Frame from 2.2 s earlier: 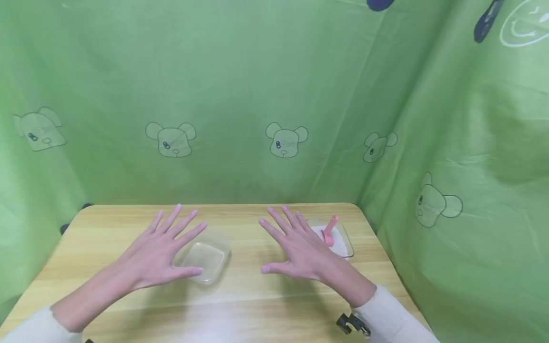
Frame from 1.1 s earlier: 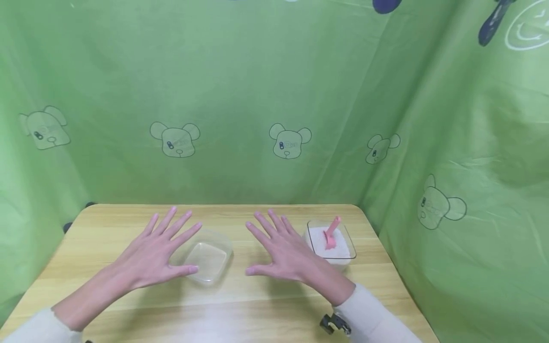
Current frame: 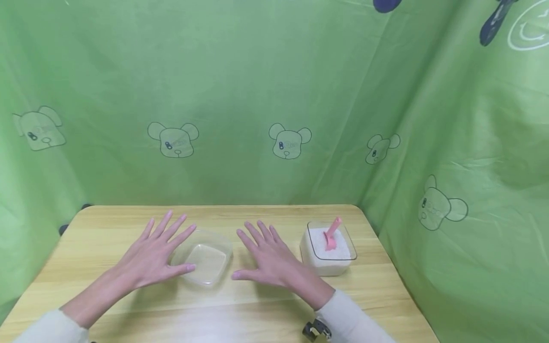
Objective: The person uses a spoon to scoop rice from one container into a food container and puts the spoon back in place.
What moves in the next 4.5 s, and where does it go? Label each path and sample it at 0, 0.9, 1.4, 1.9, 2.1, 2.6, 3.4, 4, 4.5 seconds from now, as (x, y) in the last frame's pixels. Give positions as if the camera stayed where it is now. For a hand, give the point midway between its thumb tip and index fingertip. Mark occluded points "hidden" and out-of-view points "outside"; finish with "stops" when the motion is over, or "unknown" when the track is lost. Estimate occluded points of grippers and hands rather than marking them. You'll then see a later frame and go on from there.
right hand: (250, 249) (246, 250) (244, 254) (242, 255) (242, 255) (239, 256) (237, 254) (241, 252) (242, 257)

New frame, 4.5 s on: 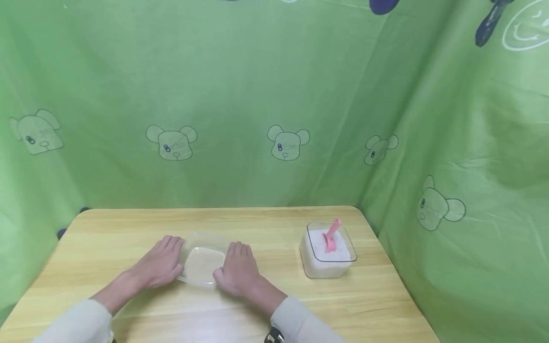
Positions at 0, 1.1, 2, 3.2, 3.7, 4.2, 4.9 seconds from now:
clear plastic food container: (204, 260) (208, 262) (216, 260) (222, 261) stops
left hand: (198, 249) (199, 263) (209, 264) (215, 263) stops
right hand: (242, 260) (246, 257) (254, 253) (258, 248) stops

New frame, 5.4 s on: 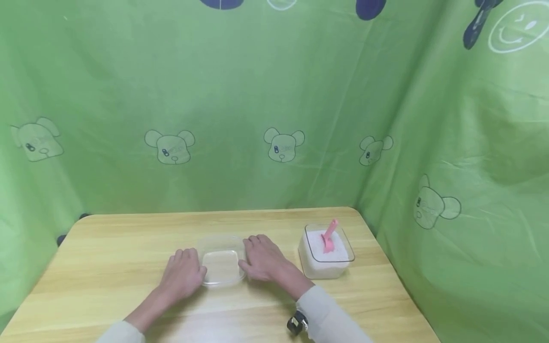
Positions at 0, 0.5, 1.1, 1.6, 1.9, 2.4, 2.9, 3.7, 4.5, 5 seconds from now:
right hand: (257, 247) (259, 247) (267, 241) (278, 238) (285, 236) (299, 232) (310, 231) (328, 230) (338, 238) (339, 236)

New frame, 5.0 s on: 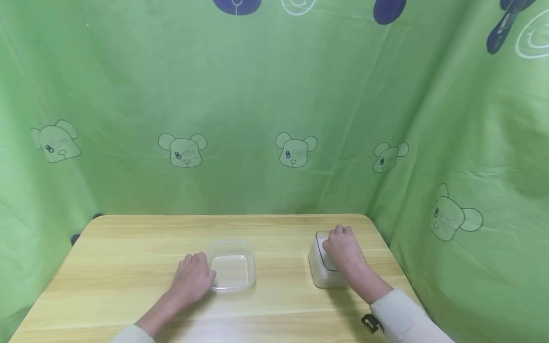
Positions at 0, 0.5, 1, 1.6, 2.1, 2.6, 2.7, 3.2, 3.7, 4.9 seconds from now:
pink plastic scoop: hidden (353, 235) (357, 241) (348, 249) (341, 255) (341, 256) (341, 256) (342, 253) (342, 251) (344, 245)
right hand: (351, 244) (356, 239) (360, 244) (361, 252) (360, 256) (366, 253) (366, 252) (370, 254) (369, 254) (367, 249)

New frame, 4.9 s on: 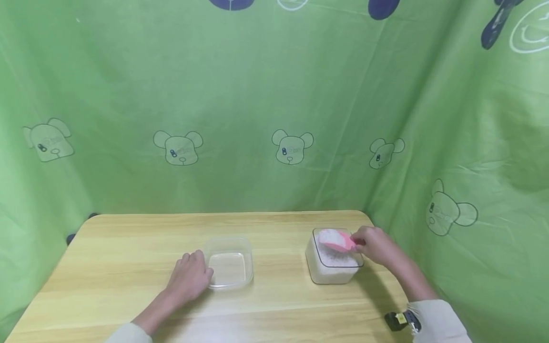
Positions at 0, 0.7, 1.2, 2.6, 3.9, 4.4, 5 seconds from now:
pink plastic scoop: (340, 241) (331, 232) (321, 226) (277, 231) (255, 239) (252, 241) (250, 245)
right hand: (363, 246) (355, 236) (345, 229) (302, 234) (283, 239) stops

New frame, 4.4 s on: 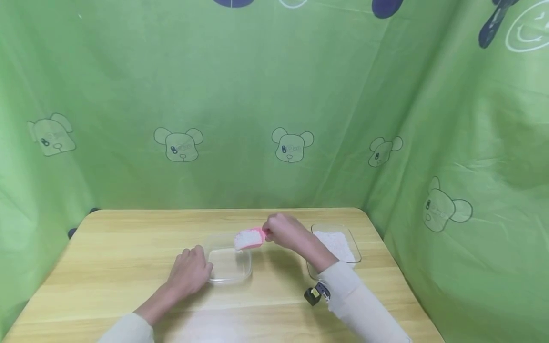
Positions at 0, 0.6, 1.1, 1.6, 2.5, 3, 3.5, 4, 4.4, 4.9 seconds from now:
pink plastic scoop: (251, 238) (249, 241) (250, 243) (249, 245) (238, 248) (237, 243) (243, 241) (251, 237) (260, 233) (274, 229)
right hand: (280, 237) (278, 236) (282, 237) (281, 239) (268, 234) (267, 230) (274, 230) (284, 224) (294, 224) (309, 222)

